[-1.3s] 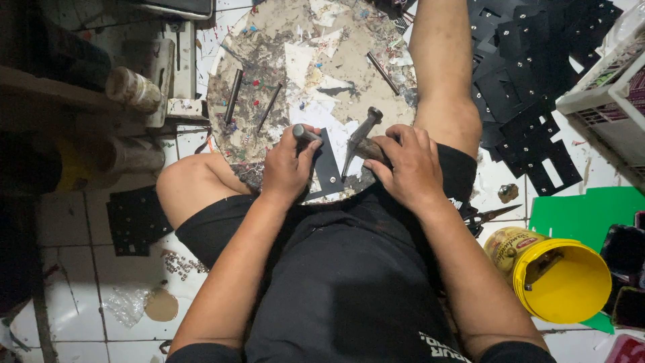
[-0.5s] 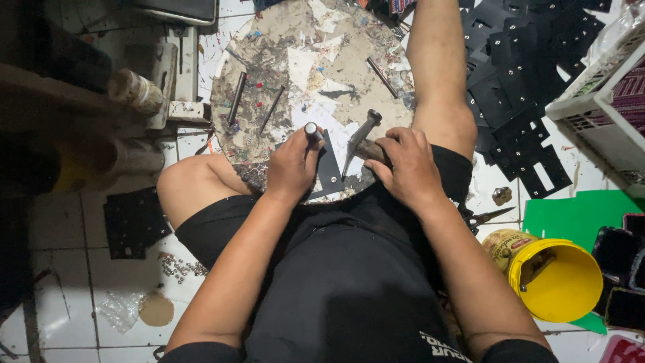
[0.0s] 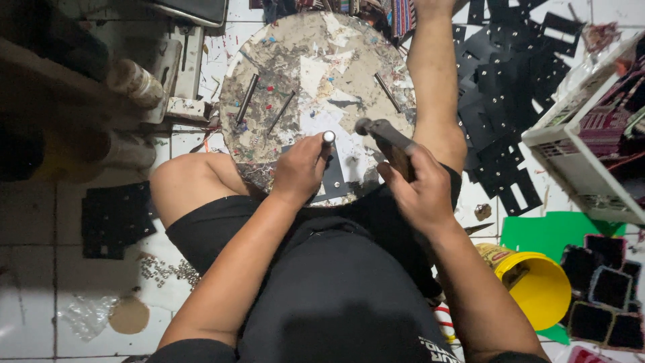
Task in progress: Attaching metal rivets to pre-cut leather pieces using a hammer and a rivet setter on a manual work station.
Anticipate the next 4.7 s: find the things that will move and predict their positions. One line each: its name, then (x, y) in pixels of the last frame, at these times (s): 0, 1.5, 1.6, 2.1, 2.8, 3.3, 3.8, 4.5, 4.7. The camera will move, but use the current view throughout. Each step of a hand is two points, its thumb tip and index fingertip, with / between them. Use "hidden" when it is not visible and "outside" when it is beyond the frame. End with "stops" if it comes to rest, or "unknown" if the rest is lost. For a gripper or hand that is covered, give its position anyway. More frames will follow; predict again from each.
wooden-handled hammer: (393, 148) (387, 138) (357, 139) (361, 135) (385, 150) stops
black slotted leather piece: (330, 176) (327, 177) (328, 175) (331, 174) (335, 172) (347, 199) (349, 213) (340, 219) (335, 217)
thick steel rivet setter: (328, 141) (328, 143) (323, 146) (325, 143) (308, 163) (269, 131) (285, 131) stops
left hand: (330, 149)/(327, 141) (326, 152)/(325, 147) (325, 151)/(326, 147) (323, 149)/(322, 143) (330, 165)/(328, 150) (284, 141)/(267, 146) stops
right hand: (380, 162)/(393, 157) (363, 161)/(375, 154) (360, 167)/(372, 156) (361, 161)/(372, 154) (335, 180)/(337, 160) (357, 184)/(353, 176) (364, 195)/(355, 193) (360, 197)/(348, 201) (353, 193)/(342, 199)

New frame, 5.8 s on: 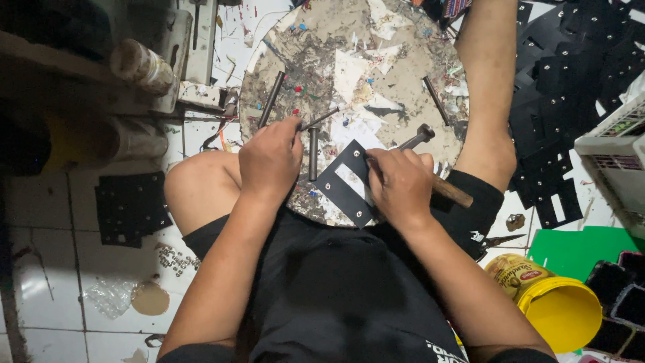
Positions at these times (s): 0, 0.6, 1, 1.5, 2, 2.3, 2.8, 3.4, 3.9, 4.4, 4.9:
wooden-handled hammer: (431, 177) (431, 177) (431, 177) (431, 177) (431, 177) (431, 177) (431, 177) (431, 177) (431, 177) (421, 167) (458, 200)
black slotted leather piece: (350, 183) (352, 183) (345, 194) (351, 192) (348, 192) (352, 193) (359, 194) (361, 196) (361, 198) (367, 201) (365, 203)
thin metal punch: (319, 120) (289, 130) (233, 130) (303, 133) stops
long dark steel setter rod: (271, 99) (271, 99) (271, 99) (271, 98) (274, 110) (344, 157) (345, 155) (353, 163) (347, 155) (362, 162) (370, 164)
left hand: (296, 137)/(299, 122) (278, 145)/(278, 126) (243, 156)/(241, 144) (272, 121)/(257, 101) (287, 140)/(292, 118) (353, 165)/(358, 153) (357, 164)/(357, 153) (364, 170)/(366, 160) (358, 164)/(356, 156) (360, 171)/(363, 158) (360, 173)/(368, 165)
right hand: (373, 162)/(369, 154) (369, 165)/(373, 157) (362, 192)/(365, 180) (371, 178)/(371, 170) (361, 179)/(365, 170) (363, 180)/(366, 170) (366, 180)/(369, 170) (367, 181)/(371, 171) (369, 188)/(372, 174) (418, 180)/(445, 149) (450, 217)/(457, 226)

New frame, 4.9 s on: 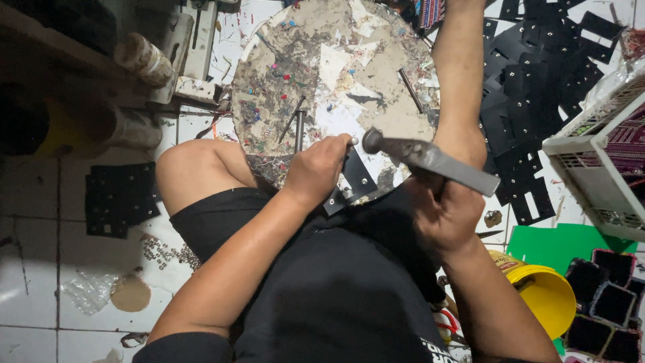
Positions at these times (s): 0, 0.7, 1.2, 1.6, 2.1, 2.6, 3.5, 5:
wooden-handled hammer: (428, 169) (400, 157) (389, 171) (390, 170) (406, 159) (399, 144) (405, 148) (405, 148)
black slotted leather piece: (346, 177) (344, 173) (344, 170) (344, 170) (342, 175) (337, 170) (346, 196) (327, 241)
long dark steel setter rod: (351, 143) (329, 135) (332, 139) (335, 140) (330, 137) (316, 110) (301, 119) (301, 119)
left hand: (341, 149)/(348, 142) (337, 142)/(334, 136) (340, 142)/(341, 135) (343, 144)/(343, 137) (340, 145)/(338, 139) (325, 129)/(318, 121) (291, 167)/(310, 147) (335, 255)/(326, 218)
right hand: (420, 181)/(427, 192) (400, 172)/(405, 163) (387, 180)/(394, 171) (386, 179)/(393, 169) (404, 172)/(411, 160) (403, 157)/(411, 139) (364, 180)/(366, 166) (349, 251)/(347, 246)

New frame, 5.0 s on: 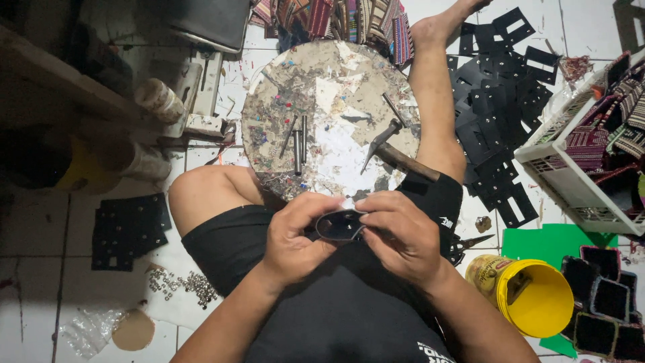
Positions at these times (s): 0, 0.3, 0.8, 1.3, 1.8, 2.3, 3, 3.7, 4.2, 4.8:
black slotted leather piece: (341, 225) (337, 232) (338, 238) (341, 238) (341, 231) (333, 221) (309, 210) (303, 226) (322, 232) (352, 203)
left hand: (349, 233)/(339, 203) (348, 235)/(346, 223) (353, 244)/(349, 228) (353, 241)/(352, 230) (347, 228)/(346, 222) (319, 211)/(318, 203) (287, 208)/(277, 203) (279, 227)/(274, 222) (304, 235)/(296, 227) (317, 193)/(323, 190)
right hand: (361, 230)/(359, 221) (357, 236)/(353, 229) (357, 244)/(354, 238) (355, 244)/(354, 239) (356, 234)/(352, 221) (341, 230)/(343, 206) (334, 220)/(333, 215) (332, 237)/(334, 229) (354, 239)/(355, 234) (377, 207)/(375, 212)

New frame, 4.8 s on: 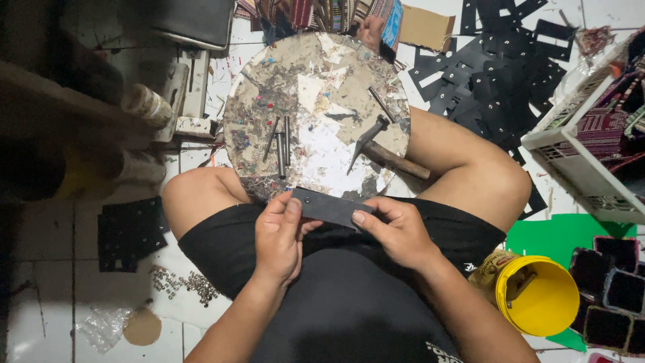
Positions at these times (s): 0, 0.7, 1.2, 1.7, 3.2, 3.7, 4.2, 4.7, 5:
black slotted leather piece: (332, 209) (341, 198) (311, 216) (288, 222) (344, 212) (343, 206) (332, 198) (316, 194) (314, 192)
left hand: (294, 201)/(301, 196) (316, 198)/(307, 180) (298, 213)/(304, 208) (262, 213)/(273, 211) (320, 221)/(320, 235) (339, 230)/(322, 217) (332, 221)/(331, 216) (315, 204)/(313, 225) (329, 211)/(335, 226)
right hand: (356, 213)/(355, 218) (367, 204)/(365, 206) (322, 217)/(335, 225) (308, 222)/(300, 204) (364, 188)/(357, 200) (356, 189)/(351, 192) (338, 206)/(339, 203) (325, 219)/(326, 209) (334, 212)/(333, 208)

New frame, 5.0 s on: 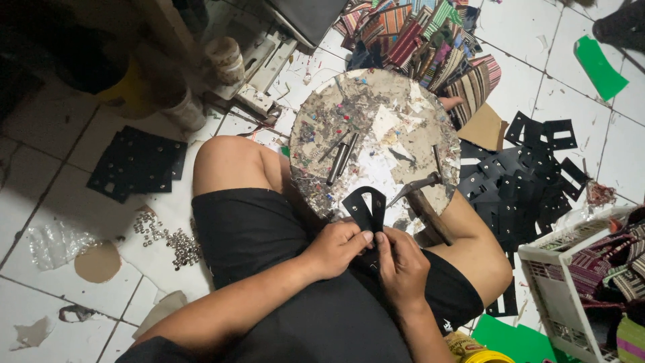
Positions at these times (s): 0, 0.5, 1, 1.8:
black slotted leather piece: (367, 211) (376, 213) (352, 215) (127, 173)
left hand: (371, 234)/(367, 250) (358, 232)/(348, 238) (336, 215)/(339, 204) (131, 184)/(114, 184)
right hand: (382, 238)/(381, 233) (403, 225)/(404, 215) (384, 228)/(374, 229) (372, 242)/(366, 238)

